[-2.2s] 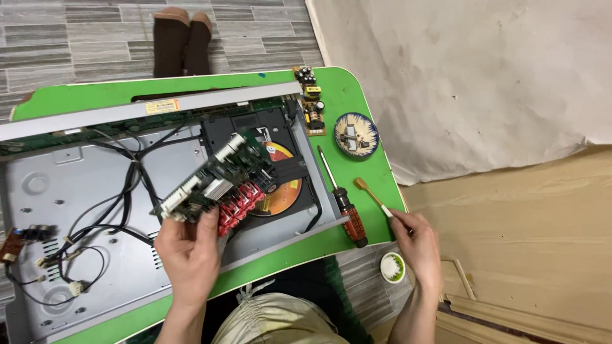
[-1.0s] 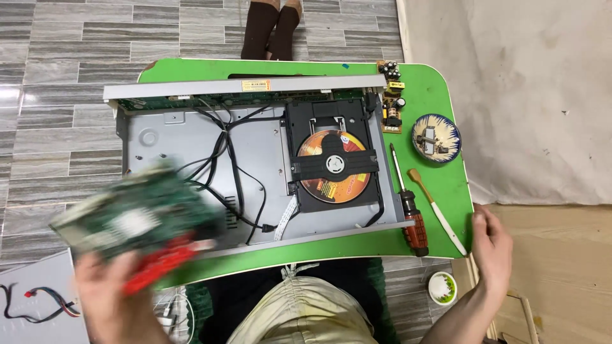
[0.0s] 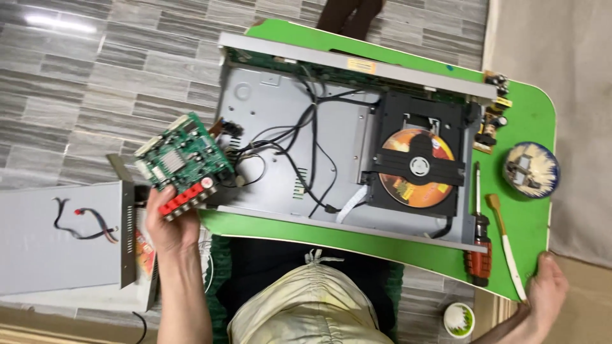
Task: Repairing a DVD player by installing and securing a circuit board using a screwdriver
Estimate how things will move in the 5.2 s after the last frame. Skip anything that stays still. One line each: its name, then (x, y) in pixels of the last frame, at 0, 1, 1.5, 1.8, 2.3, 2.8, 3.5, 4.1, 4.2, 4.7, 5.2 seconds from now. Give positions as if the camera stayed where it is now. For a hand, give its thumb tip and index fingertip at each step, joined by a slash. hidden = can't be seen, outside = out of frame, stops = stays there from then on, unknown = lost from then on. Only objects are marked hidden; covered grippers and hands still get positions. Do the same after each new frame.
green circuit board with red jacks: (182, 164) (292, 179) (315, 174) (461, 168) (574, 239) (495, 252) (515, 262) (514, 251) (514, 248) (498, 214) (327, 166)
left hand: (171, 194)/(165, 179) (263, 189)/(271, 152) (244, 185)/(259, 152) (188, 180)/(178, 159) (217, 145)/(219, 133) (214, 193)/(217, 191) (198, 187)/(209, 213) (190, 180)/(212, 183) (185, 183)/(208, 173) (195, 183)/(203, 165) (203, 175)/(206, 167)
right hand: (544, 258)/(542, 257) (374, 214)/(365, 176) (336, 158)/(320, 142) (483, 175)/(470, 142) (574, 234)/(558, 209) (521, 272)/(535, 254) (540, 277)/(553, 252) (542, 258)/(549, 240) (543, 257)/(549, 239) (539, 228)/(565, 212) (352, 151)/(341, 128)

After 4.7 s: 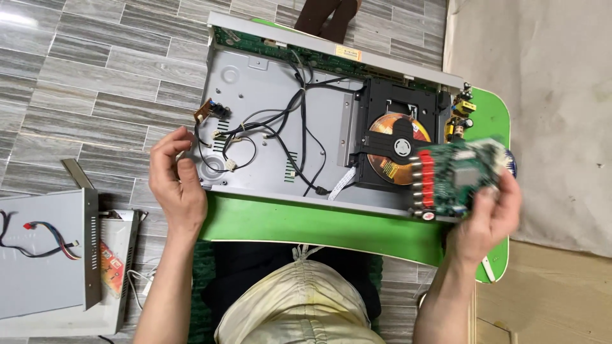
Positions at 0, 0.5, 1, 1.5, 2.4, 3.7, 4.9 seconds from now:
green circuit board with red jacks: (457, 179) (311, 145) (293, 150) (291, 159) (240, 98) (267, 128) (268, 130)
bundle of black cables: (289, 113) (289, 113) (289, 113) (289, 113) (298, 110) (305, 83) (307, 86)
left hand: (186, 156)/(190, 144) (192, 150)/(193, 146) (239, 148)/(237, 143) (256, 162)/(257, 143) (206, 104)/(214, 103) (230, 121)/(238, 122) (236, 122)/(239, 123)
right hand: (489, 185)/(505, 169) (334, 129)/(323, 109) (311, 132)/(298, 120) (309, 142)/(294, 129) (303, 175)/(310, 170) (293, 127)/(305, 131) (322, 117)/(318, 116)

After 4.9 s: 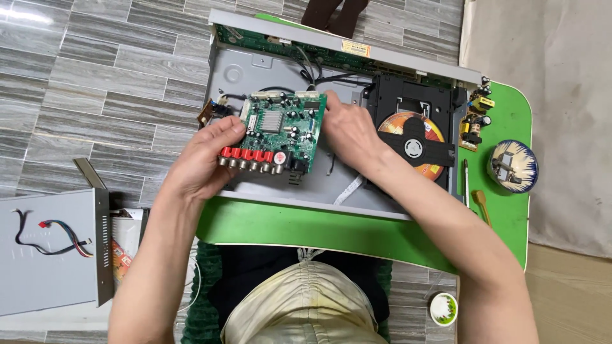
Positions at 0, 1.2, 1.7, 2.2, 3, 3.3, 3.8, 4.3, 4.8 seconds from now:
green circuit board with red jacks: (275, 132) (279, 95) (303, 138) (304, 154) (298, 165) (298, 165) (296, 165) stops
bundle of black cables: (316, 84) (333, 76) (287, 96) stops
left hand: (242, 123)/(245, 125) (241, 87)/(243, 94) (276, 124)/(276, 135) (274, 133)/(279, 124) (267, 160)/(267, 146) (271, 163)/(262, 146) (269, 165)/(261, 148) (267, 167)/(260, 147) (263, 170)/(256, 147)
right hand: (331, 116)/(327, 115) (326, 105)/(335, 104) (330, 89)/(320, 99) (312, 126)/(297, 124) (305, 143)/(286, 138) (302, 144)/(285, 139) (304, 143)/(286, 138) (303, 147)/(286, 140) (305, 156)/(298, 146)

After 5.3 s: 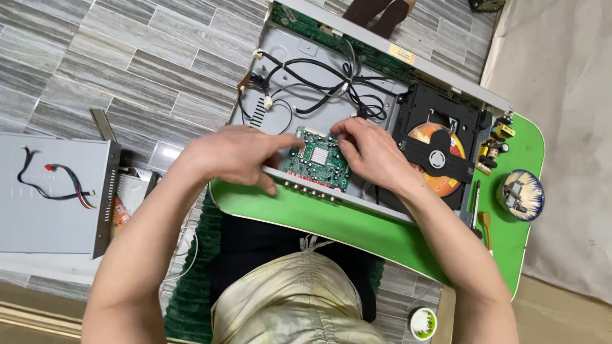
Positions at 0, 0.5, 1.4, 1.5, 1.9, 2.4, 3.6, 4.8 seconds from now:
red and black screwdriver: (475, 212) (475, 212) (475, 212) (475, 212) (475, 212) (475, 212) (475, 212) (390, 290)
left hand: (275, 194)/(298, 148) (266, 195)/(304, 162) (263, 196)/(286, 137) (276, 195)/(292, 142) (294, 219)/(305, 180) (367, 256)/(378, 226) (401, 237)/(405, 244) (343, 214)/(348, 196)
right hand: (344, 144)/(335, 136) (345, 145)/(336, 126) (559, 236)/(559, 229) (543, 236)/(544, 227) (527, 223)/(527, 217) (541, 227)/(545, 226) (471, 283)/(501, 268) (383, 315)/(391, 281)

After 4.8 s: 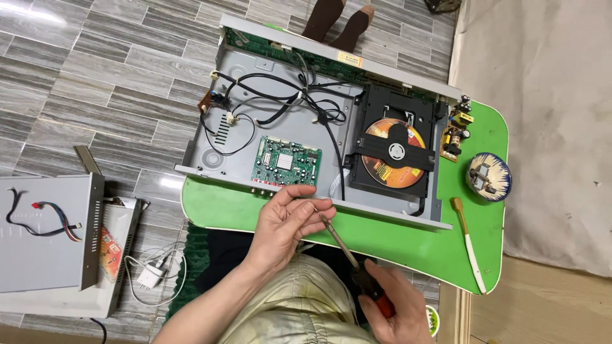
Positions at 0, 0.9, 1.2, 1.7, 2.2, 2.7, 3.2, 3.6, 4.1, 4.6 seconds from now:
open DVD player chassis: (320, 124) (320, 124) (320, 124) (320, 124) (318, 133) (329, 127) (329, 130) stops
red and black screwdriver: (359, 272) (357, 270) (376, 262) (421, 239) (422, 237) (435, 232) (342, 267) (457, 261) (465, 241) (383, 239)
small screw: (317, 210) (318, 212) (362, 204) (449, 181) (457, 179) (476, 174) (323, 208) (512, 207) (524, 184) (384, 169)
left hand: (308, 207)/(314, 191) (313, 209)/(316, 193) (283, 211)/(274, 170) (222, 203)/(206, 150) (256, 196)/(236, 184) (264, 187)/(238, 181) (271, 186)/(244, 177) (250, 175)/(234, 164) (187, 71)/(197, 81) (385, 250)/(399, 223)
right hand: (363, 301)/(367, 267) (360, 299)/(365, 263) (373, 291)/(376, 253) (418, 259)/(424, 232) (425, 257)/(426, 229) (434, 254)/(437, 223) (352, 295)/(349, 261) (442, 280)/(452, 251) (464, 261)/(469, 239) (393, 261)/(420, 237)

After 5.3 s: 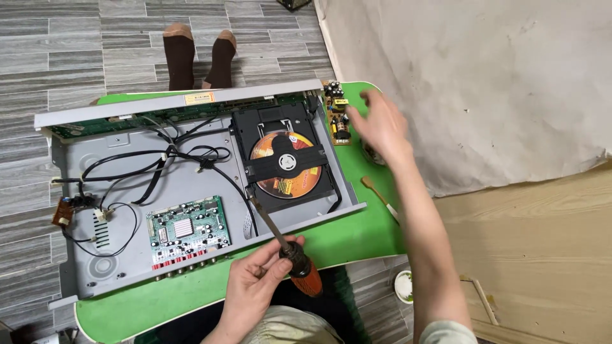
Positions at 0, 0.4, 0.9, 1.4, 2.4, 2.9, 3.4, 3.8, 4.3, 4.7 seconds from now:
open DVD player chassis: (196, 186) (196, 186) (196, 186) (196, 186) (196, 186) (196, 186) (199, 186) (197, 181) (196, 173) (204, 169)
red and black screwdriver: (291, 251) (290, 254) (295, 258) (295, 254) (340, 237) (346, 217) (350, 209) (357, 192) (350, 178) (345, 183)
brown and yellow power board: (338, 113) (337, 111) (351, 95) (340, 103) (345, 113) stops
small screw: (252, 198) (255, 198) (261, 201) (266, 195) (342, 173) (351, 154) (353, 144) (363, 127) (350, 105) (347, 118)
left hand: (291, 264)/(295, 238) (290, 267)/(295, 241) (294, 270)/(300, 245) (294, 265)/(304, 244) (77, 312)/outside (111, 299)/(68, 271) (117, 291)/(95, 298) (130, 295)/(108, 302) (135, 286)/(111, 296) (145, 290)/(118, 248)
right hand: (351, 111)/(365, 95) (331, 101)/(349, 90) (339, 97)/(340, 75) (345, 121)/(347, 91) (326, 265)/(327, 241) (335, 244)/(336, 221) (337, 233)/(339, 212) (342, 217)/(343, 196) (338, 204)/(339, 184) (334, 208)/(337, 190)

